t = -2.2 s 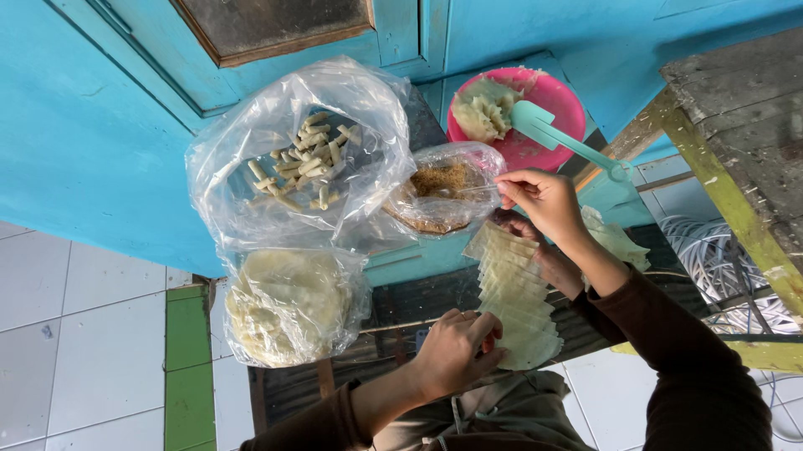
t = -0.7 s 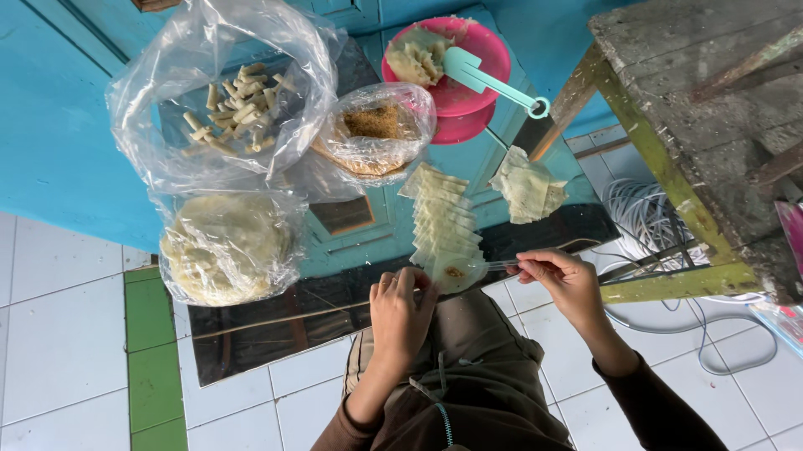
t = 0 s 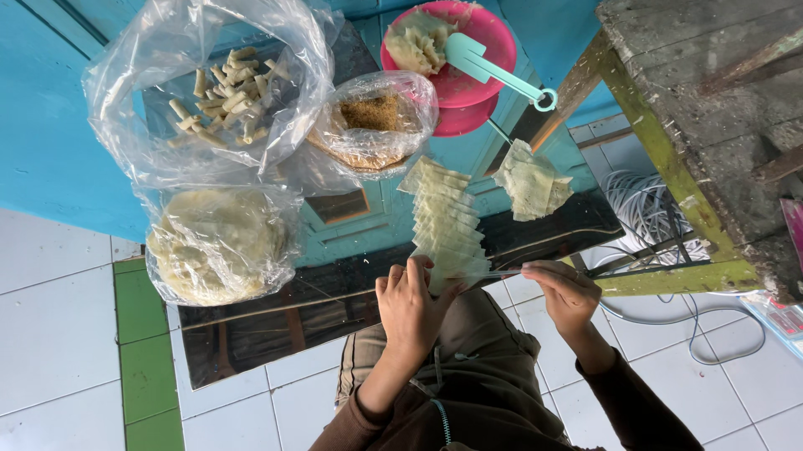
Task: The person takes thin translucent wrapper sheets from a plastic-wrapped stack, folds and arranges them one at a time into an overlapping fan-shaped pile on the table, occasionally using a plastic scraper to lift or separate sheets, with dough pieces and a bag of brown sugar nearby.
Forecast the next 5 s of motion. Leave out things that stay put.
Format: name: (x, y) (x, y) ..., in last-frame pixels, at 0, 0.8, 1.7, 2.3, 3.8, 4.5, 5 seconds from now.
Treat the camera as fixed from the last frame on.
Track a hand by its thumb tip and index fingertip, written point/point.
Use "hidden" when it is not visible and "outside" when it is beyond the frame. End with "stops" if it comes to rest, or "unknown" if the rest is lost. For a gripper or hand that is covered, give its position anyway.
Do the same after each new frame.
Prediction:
small clear plastic spoon: (489, 274) (412, 100) (400, 124) stops
thin translucent pastry wrapper: (457, 272) (456, 271) (452, 266) (452, 275) (451, 262) (449, 252) (470, 239)
left hand: (463, 289)/(430, 265) (447, 287)/(426, 267) (446, 297)/(438, 281) (442, 275)/(437, 274) (441, 258)/(428, 259) (435, 247)/(423, 244) (438, 260)/(418, 248)
right hand: (532, 269)/(530, 267) (457, 98)/(454, 84) (470, 274)/(480, 262) (462, 282)/(458, 268) (465, 254)/(463, 248) (464, 261)/(452, 240) (482, 261)/(467, 231)

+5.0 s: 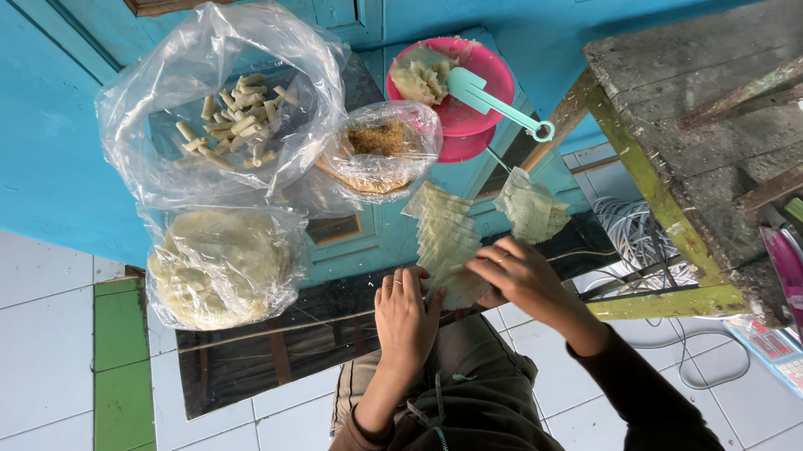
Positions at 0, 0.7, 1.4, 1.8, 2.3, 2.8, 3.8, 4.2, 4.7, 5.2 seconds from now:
small clear plastic spoon: (406, 155) (403, 147) (400, 139) (386, 138) (404, 138) (393, 157) (414, 137) (417, 138) (479, 274) (474, 283)
thin translucent pastry wrapper: (469, 267) (276, 113) hidden hidden hidden hidden hidden hidden hidden hidden
right hand: (485, 290)/(471, 261) (296, 158)/(287, 134) (421, 135)/(413, 124) (406, 134)/(394, 123) (422, 134)/(416, 118) (406, 148)/(397, 136) (429, 133)/(424, 117) (441, 136)/(436, 122) (521, 273)/(511, 262) (511, 282)/(503, 274)

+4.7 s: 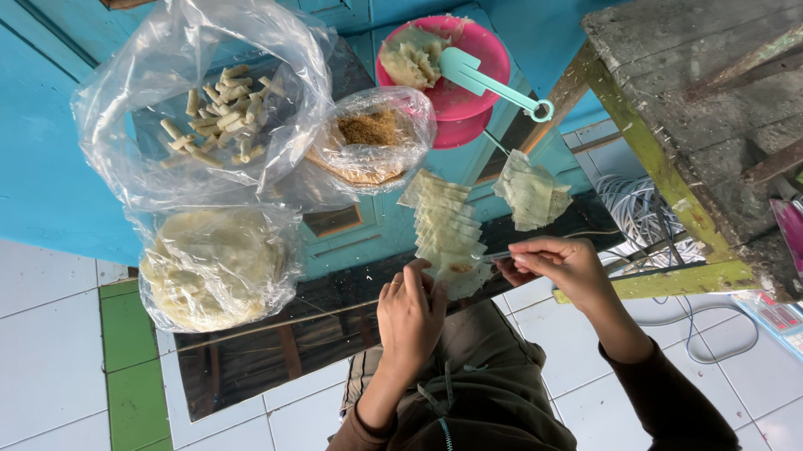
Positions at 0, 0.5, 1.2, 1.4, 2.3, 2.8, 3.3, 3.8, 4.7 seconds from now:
small clear plastic spoon: (482, 261) (476, 270) (484, 223) (415, 123) (407, 142) stops
pale square pastry sheet: hidden hidden hidden hidden (530, 193) (537, 182) (574, 208) (550, 224) (550, 224)
small pale pastry sheet piece: hidden hidden hidden hidden hidden hidden (520, 170) (518, 172) (538, 176)
left hand: (444, 285)/(427, 265) (457, 288)/(427, 263) (460, 289)/(428, 264) (460, 290)/(428, 266) (459, 292)/(430, 265) stops
right hand: (524, 258)/(514, 247) (514, 268)/(506, 260) (515, 220)/(511, 211) (453, 129)/(444, 116) (526, 183)/(542, 174) (553, 170)/(558, 165) (587, 184)/(578, 177) (526, 159)/(536, 155) (540, 164)/(536, 153)

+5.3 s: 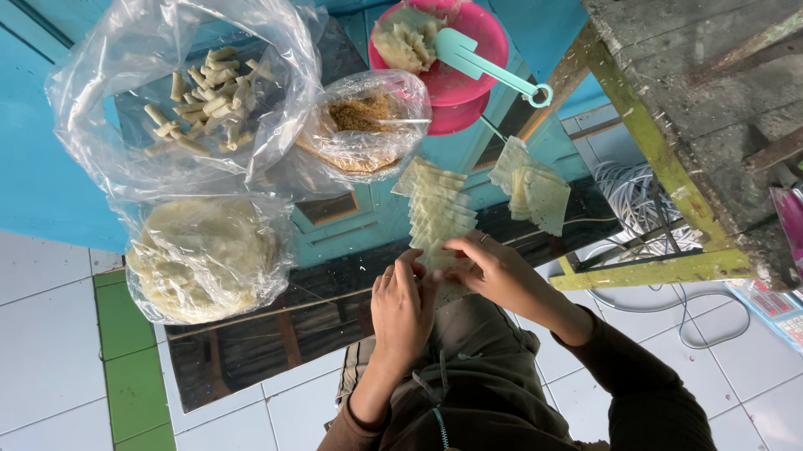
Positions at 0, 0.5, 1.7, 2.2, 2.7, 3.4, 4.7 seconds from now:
left hand: (435, 274)/(417, 252) (438, 281)/(417, 252) (444, 275)/(419, 257) (443, 319)/(433, 280) (437, 301)/(440, 285) (431, 288)/(434, 281) (436, 279)/(427, 279)
right hand: (447, 278)/(445, 247) (468, 263)/(484, 255) (460, 275)/(468, 252) (458, 272)/(463, 265) (458, 272)/(462, 267) (458, 279)/(454, 267) (455, 274)/(444, 262)

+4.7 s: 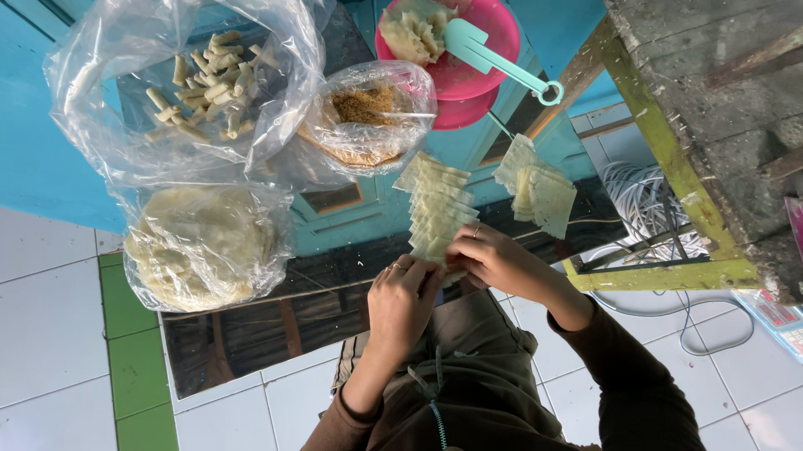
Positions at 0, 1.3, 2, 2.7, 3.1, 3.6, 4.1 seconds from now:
thin translucent pastry wrapper: (445, 261) (442, 270) (439, 263) (437, 266) (424, 264) (445, 240) hidden
left hand: (441, 271)/(432, 271) (437, 278)/(421, 277) (433, 272)/(418, 270) (430, 283)/(418, 282) (406, 251)/(398, 245) (411, 255)/(405, 251) (418, 251)/(401, 243)
right hand: (460, 267)/(450, 254) (457, 283)/(459, 275) (452, 276)/(457, 268) (448, 279)/(451, 272) (451, 283)/(439, 254) (461, 246)/(456, 216) (257, 110)/(249, 90)

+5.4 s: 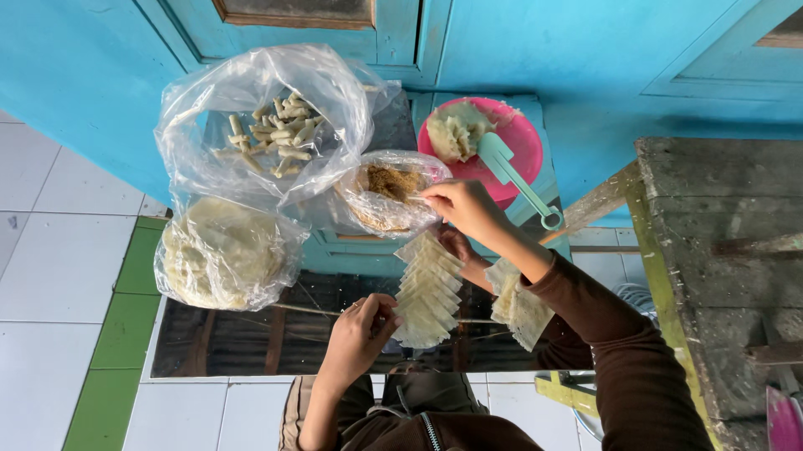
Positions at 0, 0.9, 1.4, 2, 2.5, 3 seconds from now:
small clear plastic spoon: (412, 197) (426, 298) (416, 339) (404, 353) (375, 219) (353, 201)
left hand: (400, 320)/(391, 306) (395, 342)/(377, 307) (392, 343)/(373, 307) (388, 346)/(372, 310) (383, 338)/(370, 310) (373, 325)/(370, 305)
right hand: (425, 200)/(419, 191) (462, 311)/(454, 299) (444, 352)/(440, 337) (421, 372)/(428, 367) (418, 240)/(408, 228) (378, 200)/(362, 180)

